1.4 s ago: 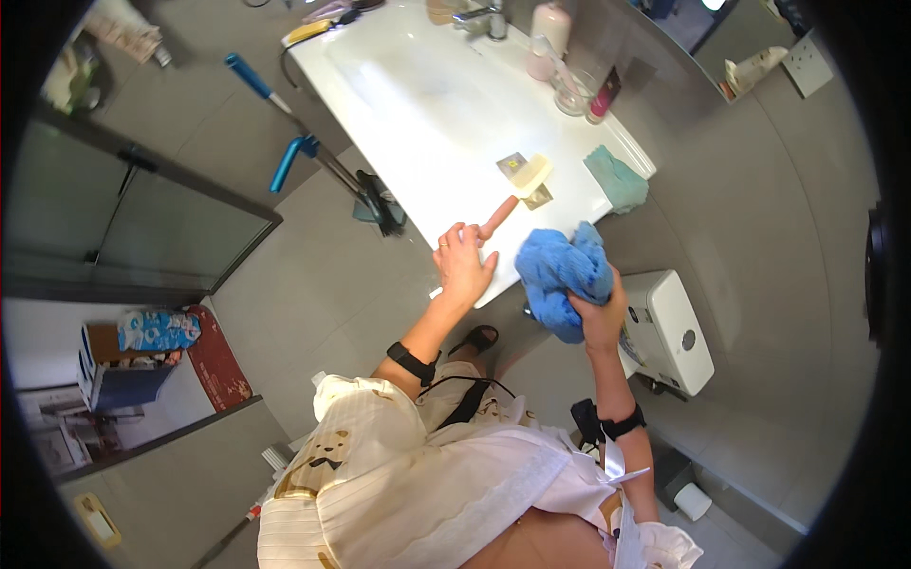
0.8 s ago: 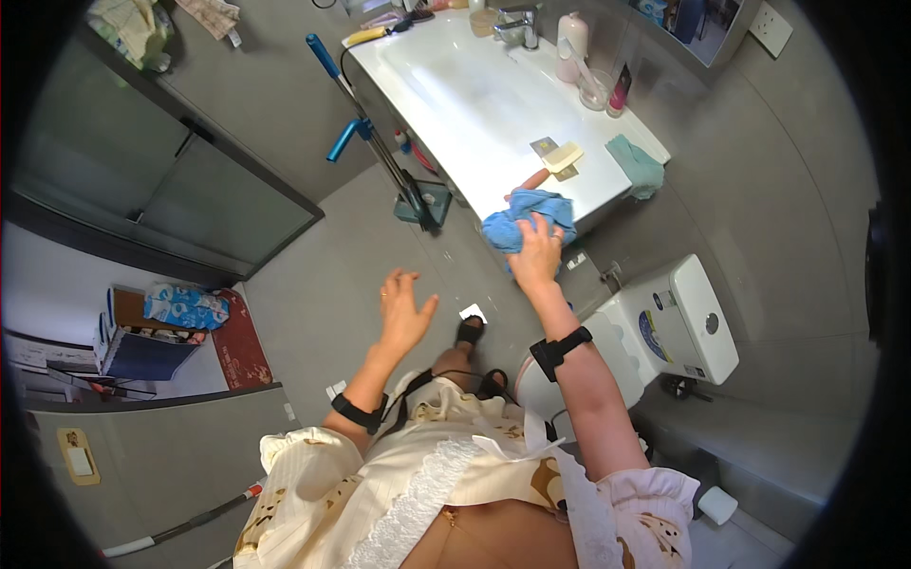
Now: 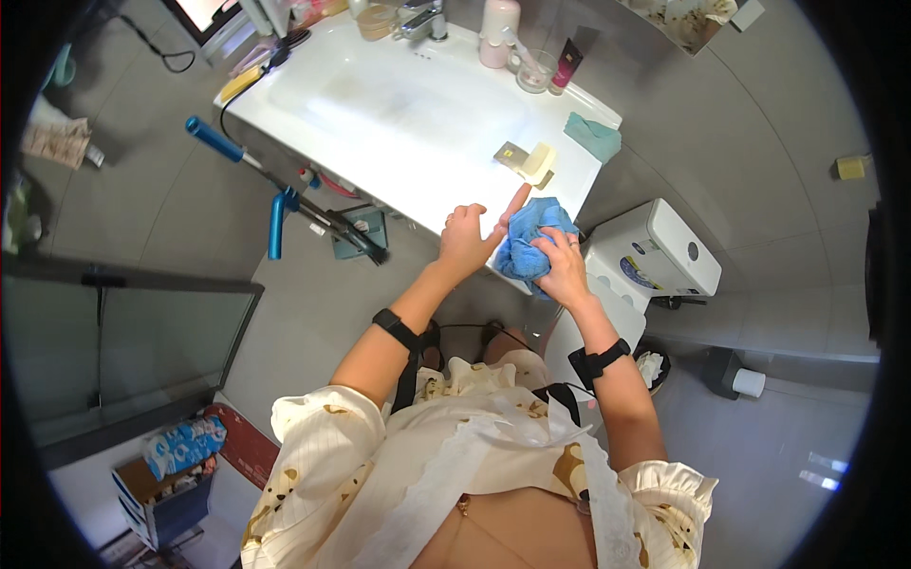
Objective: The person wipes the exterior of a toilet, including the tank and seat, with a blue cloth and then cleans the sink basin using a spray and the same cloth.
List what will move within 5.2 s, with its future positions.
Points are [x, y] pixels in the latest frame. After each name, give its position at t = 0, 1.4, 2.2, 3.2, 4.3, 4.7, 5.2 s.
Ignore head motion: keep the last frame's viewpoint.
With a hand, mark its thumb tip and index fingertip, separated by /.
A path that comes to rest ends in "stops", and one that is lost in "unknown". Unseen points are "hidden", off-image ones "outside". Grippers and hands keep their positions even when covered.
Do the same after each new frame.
blue towel: [532, 239] [545, 181] [547, 164] [547, 164] [547, 164] [545, 187] [540, 136]
teal cleaning cloth: [592, 137] [592, 137] [532, 92] [391, 132] [388, 113] [400, 116] [397, 117]
bunch of cream comb, doll arm and sachets: [528, 169] [477, 149] [477, 210] stops
left hand: [498, 234]/[482, 212] [476, 156]/[464, 157] [468, 212]/[434, 204] [381, 125]/[384, 137] [405, 115]/[398, 111] [409, 139]/[410, 124] [401, 131]/[397, 132]
right hand: [539, 267]/[535, 242] [537, 214]/[543, 183] [542, 105]/[546, 97] [408, 142]/[403, 129] [477, 128]/[484, 116] [546, 225]/[565, 173] [552, 132]/[560, 111]

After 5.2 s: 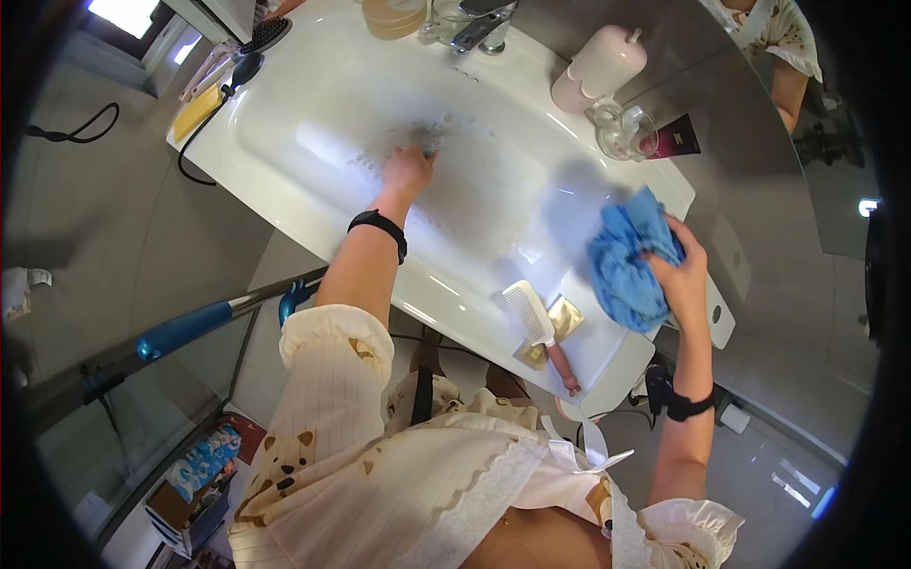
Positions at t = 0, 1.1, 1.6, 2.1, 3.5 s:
blue towel: [632, 260] [462, 153] stops
teal cleaning cloth: [423, 144] [381, 119] [418, 103] [370, 113] [356, 72]
left hand: [428, 163]/[420, 160] [390, 123]/[383, 113] [425, 97]/[417, 108] [371, 102]/[373, 100] [346, 15]/[351, 23]
right hand: [646, 258]/[657, 219] [568, 312]/[573, 284] [575, 307]/[580, 279] [584, 330]/[589, 306] [612, 435]/[626, 423]

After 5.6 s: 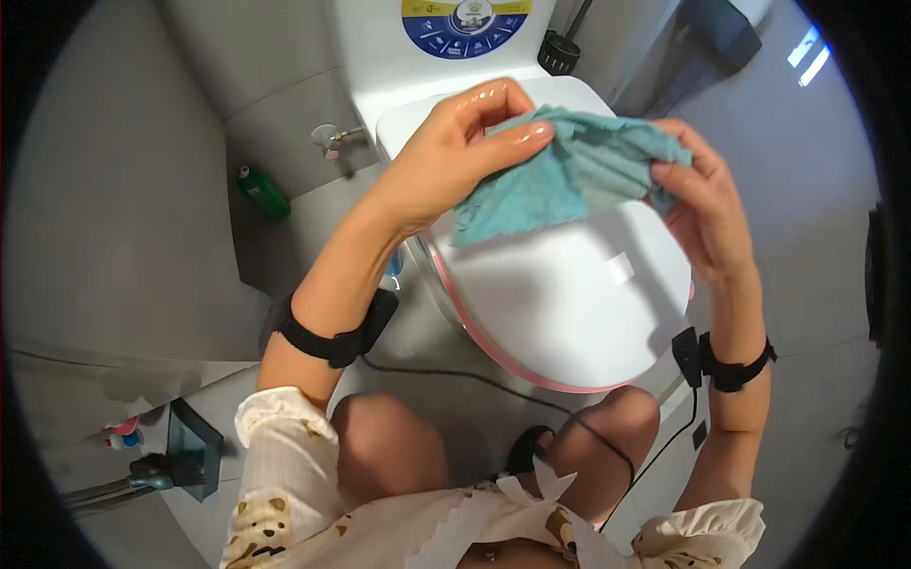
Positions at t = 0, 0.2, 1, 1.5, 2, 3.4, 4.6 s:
teal cleaning cloth: [567, 171] [521, 202] [443, 268] [294, 266] [319, 323] [452, 255] [405, 127]
blue cleaner bottle: [393, 265] [393, 265] [393, 265] [393, 265] [331, 235] [302, 264] [302, 264]
left hand: [554, 136]/[540, 141] [484, 158]/[487, 172] [409, 239]/[431, 210] [275, 316]/[270, 267] [280, 337]/[293, 312] [469, 253]/[461, 209] [414, 106]/[377, 91]
right hand: [654, 155]/[639, 129] [619, 148]/[600, 135] [469, 296]/[454, 258] [400, 279]/[419, 240] [326, 247]/[342, 219] [454, 384]/[440, 342] [647, 367]/[691, 278]

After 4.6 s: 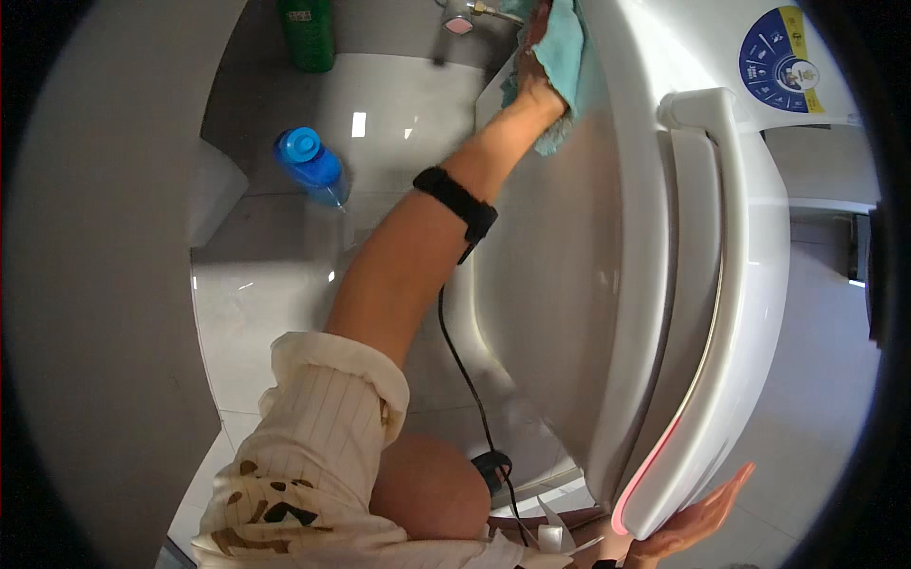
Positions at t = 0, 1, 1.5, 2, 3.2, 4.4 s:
teal cleaning cloth: [557, 64] [609, 127] [587, 44] [496, 197] [483, 152] hidden
left hand: [587, 50]/outside [646, 135]/[622, 45] [612, 4]/outside [493, 161]/[518, 156] [487, 116]/[508, 124] unknown
right hand: [675, 531]/[741, 470] [681, 533]/[740, 481] [695, 532]/[743, 489] [685, 533]/[739, 484] [682, 546]/[726, 499] [702, 529]/[736, 487]

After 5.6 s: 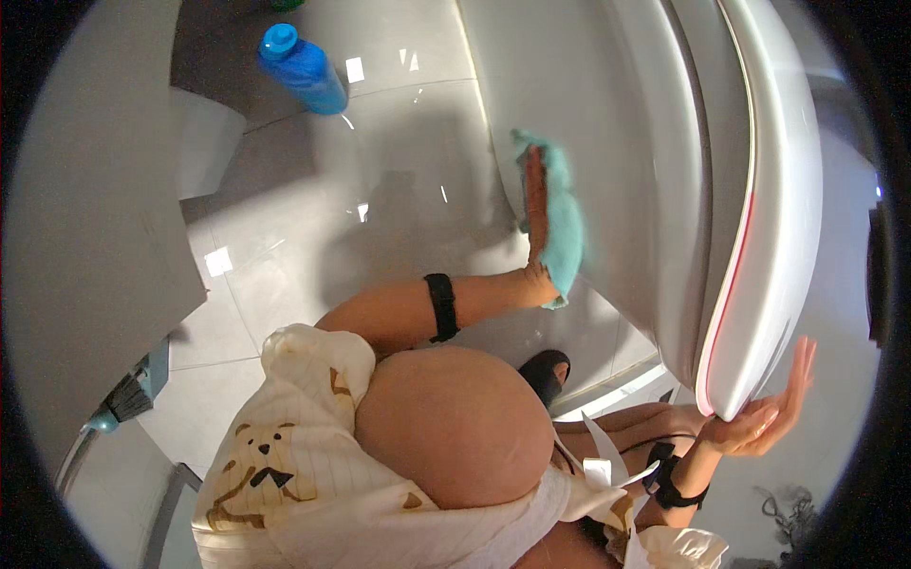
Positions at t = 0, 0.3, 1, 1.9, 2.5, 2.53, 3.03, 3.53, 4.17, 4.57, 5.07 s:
teal cleaning cloth: hidden hidden hidden hidden [600, 216] [591, 209] [527, 137] [623, 122] outside outside [573, 202]
right hand: [775, 407]/[802, 354] [784, 401]/[807, 351] [779, 405]/[805, 353] [773, 416]/[798, 370] [773, 407]/[803, 364] [770, 411]/[803, 370] [536, 318]/[532, 296] [523, 270]/[522, 250] [508, 280]/[505, 254] [496, 239]/[497, 221] [521, 249]/[539, 227]

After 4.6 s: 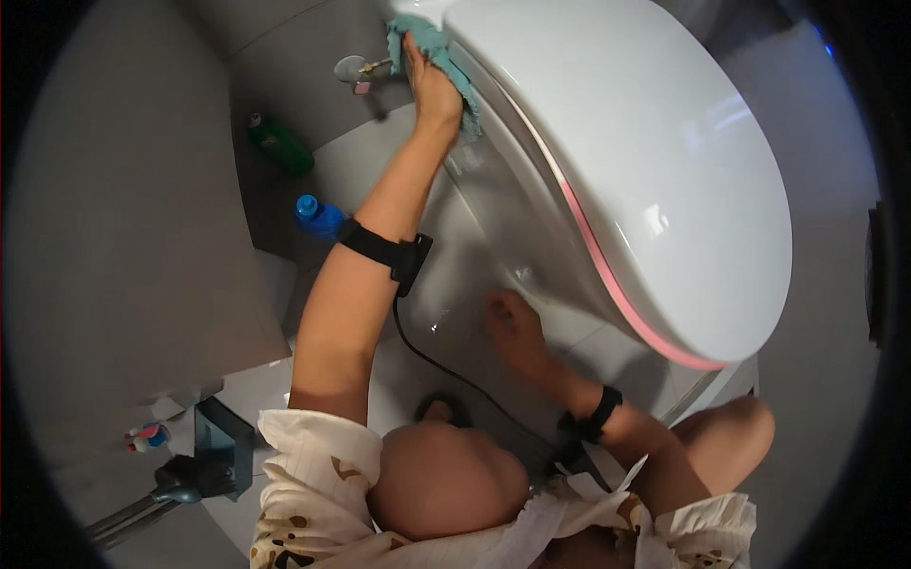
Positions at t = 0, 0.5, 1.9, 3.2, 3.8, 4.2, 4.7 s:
teal cleaning cloth: [440, 68] [533, 263] [571, 311] [698, 259] [619, 241] [658, 252] hidden
left hand: [435, 47]/[448, 43] [544, 268]/[547, 254] [621, 457]/[626, 402] [633, 405]/[637, 368] [639, 399]/[641, 363] [642, 420]/[639, 380] [742, 427]/[749, 403]
right hand: [493, 313]/[489, 300] [513, 314]/[522, 293] [533, 299]/[540, 286] [684, 269]/[698, 249] [626, 245]/[602, 237] [661, 262]/[649, 244] [761, 224]/[732, 212]

